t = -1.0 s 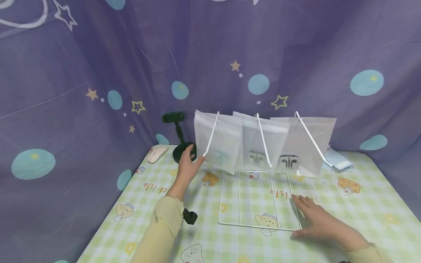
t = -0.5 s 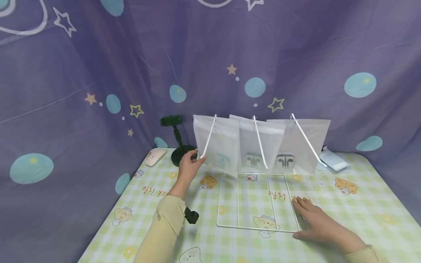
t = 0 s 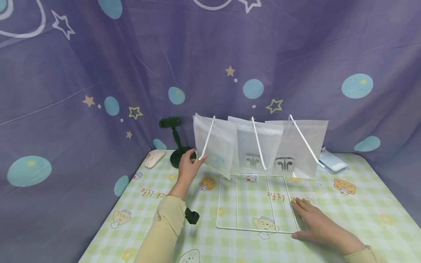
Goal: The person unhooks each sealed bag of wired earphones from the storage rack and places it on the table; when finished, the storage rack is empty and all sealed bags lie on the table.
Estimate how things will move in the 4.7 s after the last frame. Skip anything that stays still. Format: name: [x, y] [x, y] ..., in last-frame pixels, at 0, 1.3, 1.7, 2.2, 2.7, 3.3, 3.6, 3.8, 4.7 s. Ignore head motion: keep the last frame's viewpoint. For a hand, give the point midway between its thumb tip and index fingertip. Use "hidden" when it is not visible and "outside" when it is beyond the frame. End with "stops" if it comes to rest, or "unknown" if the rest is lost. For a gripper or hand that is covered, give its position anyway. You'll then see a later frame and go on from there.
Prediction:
white bag of teal earphones: [214, 148] [213, 154] [213, 156] [212, 162] [210, 174] [205, 187] [201, 193] [197, 196] [170, 187]
left hand: [195, 152] [203, 161] [203, 168] [201, 176] [196, 187] [186, 200] [182, 207] [177, 209] [153, 196]

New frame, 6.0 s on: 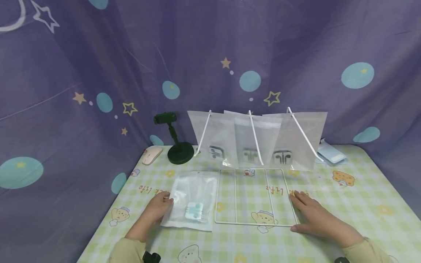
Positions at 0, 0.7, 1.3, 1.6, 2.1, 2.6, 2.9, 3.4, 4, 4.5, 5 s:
white bag of teal earphones: [191, 199] [201, 211] stops
clear bag of black earphones: [213, 139] [213, 139] [213, 139] [213, 139] [216, 139] [216, 141] [214, 144] [212, 152] [206, 166] [201, 179] [189, 191]
left hand: [165, 197] [177, 176] [195, 153] [198, 153] [208, 160] [210, 163] [204, 164] [200, 171] [193, 185] [187, 199] [176, 208]

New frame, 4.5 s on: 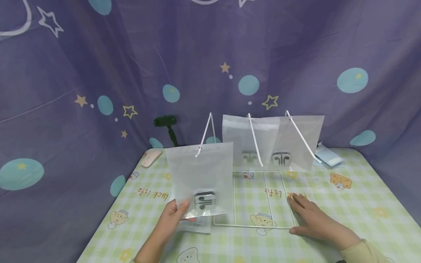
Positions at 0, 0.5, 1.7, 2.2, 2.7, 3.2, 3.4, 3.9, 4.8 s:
clear bag of black earphones: [201, 180] [189, 192] [135, 191] [142, 202] [147, 202] stops
left hand: [187, 201] [176, 209] [118, 209] [122, 213] [125, 217] [130, 208] [144, 204] [196, 201] [216, 208]

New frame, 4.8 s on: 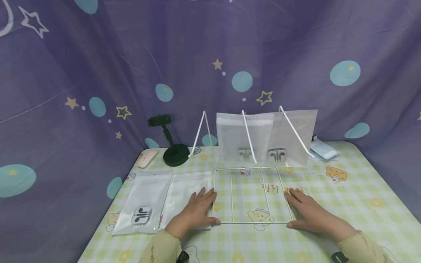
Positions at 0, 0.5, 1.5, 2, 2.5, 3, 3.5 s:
white bag of dark earphones: [244, 140] [244, 140] [244, 140] [244, 140] [246, 148] [251, 157] [254, 168]
right hand: [280, 209] [280, 203] [259, 148] [252, 155] [256, 158] [263, 162] [269, 171]

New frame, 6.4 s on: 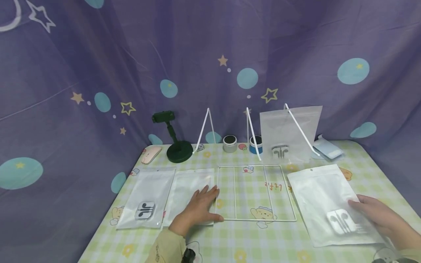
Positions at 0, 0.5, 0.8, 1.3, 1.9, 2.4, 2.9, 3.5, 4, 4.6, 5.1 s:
clear bag of black earphones: [289, 136] [289, 136] [289, 136] [289, 136] [289, 136] [290, 138] [292, 141] [297, 150] [304, 160] [314, 173] hidden

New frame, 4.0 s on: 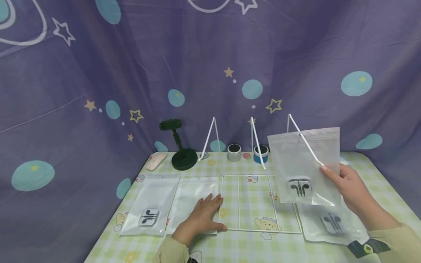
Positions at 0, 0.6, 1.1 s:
clear bag of black earphones: [307, 167] [315, 180] hidden
right hand: [315, 169] [324, 181] unknown

